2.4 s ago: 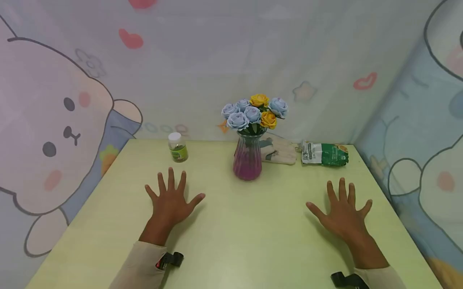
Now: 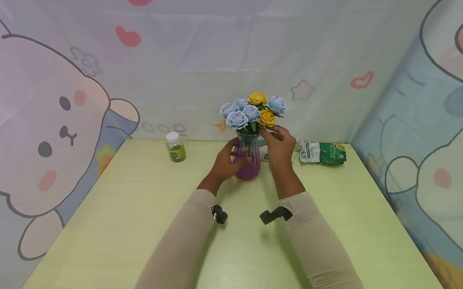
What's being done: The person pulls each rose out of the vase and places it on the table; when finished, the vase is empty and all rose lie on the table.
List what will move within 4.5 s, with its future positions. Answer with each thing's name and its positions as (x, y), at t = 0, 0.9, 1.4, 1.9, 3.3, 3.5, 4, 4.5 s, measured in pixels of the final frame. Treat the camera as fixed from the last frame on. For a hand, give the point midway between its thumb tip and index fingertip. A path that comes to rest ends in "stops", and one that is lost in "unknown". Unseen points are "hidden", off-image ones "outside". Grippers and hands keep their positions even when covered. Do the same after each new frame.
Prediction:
yellow rose: (267, 118) (266, 118) (268, 118) (267, 117) (268, 109) (271, 105) (282, 97) (295, 88)
right hand: (259, 128) (258, 127) (259, 126) (257, 125) (259, 119) (262, 116) (271, 109) (282, 103)

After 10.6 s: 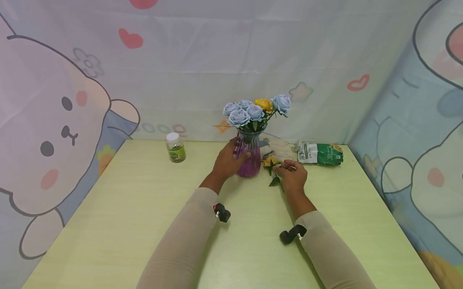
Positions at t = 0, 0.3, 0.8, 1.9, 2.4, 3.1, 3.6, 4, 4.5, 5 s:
right hand: (275, 163) (274, 165) (273, 174) (271, 175) (270, 177) (267, 180) (267, 171) (268, 144) (264, 128) (260, 126)

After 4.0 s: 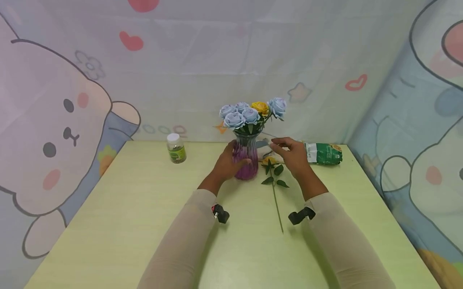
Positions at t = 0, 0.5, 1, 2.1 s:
light blue rose: (276, 107) (276, 107) (277, 107) (285, 94)
right hand: (267, 144) (263, 128) (259, 126) (265, 116)

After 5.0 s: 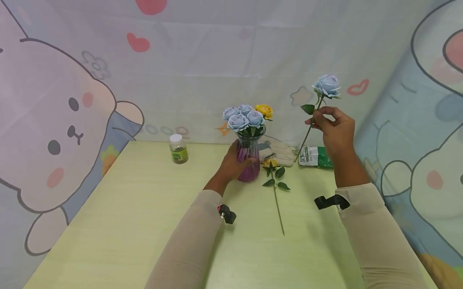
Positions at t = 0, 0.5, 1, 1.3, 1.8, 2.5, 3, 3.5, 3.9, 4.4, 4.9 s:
light blue rose: (327, 86) (301, 97) (308, 101) (311, 105) (305, 115) (304, 128) (303, 139) (301, 149) (303, 157) (299, 161) (294, 163)
right hand: (307, 115) (307, 124) (309, 128) (308, 133) (306, 142) (305, 152) (303, 160) (301, 169) (300, 176) (296, 178) (295, 179)

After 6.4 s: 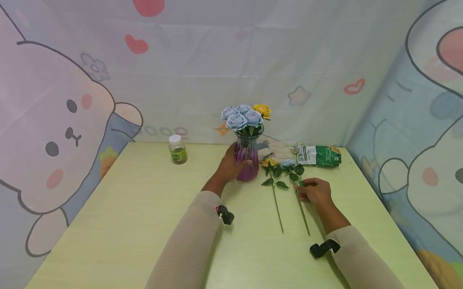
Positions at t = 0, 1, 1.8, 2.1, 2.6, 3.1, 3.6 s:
right hand: (293, 182) (291, 160) (274, 139) (269, 134) (262, 127) (258, 126) (258, 126)

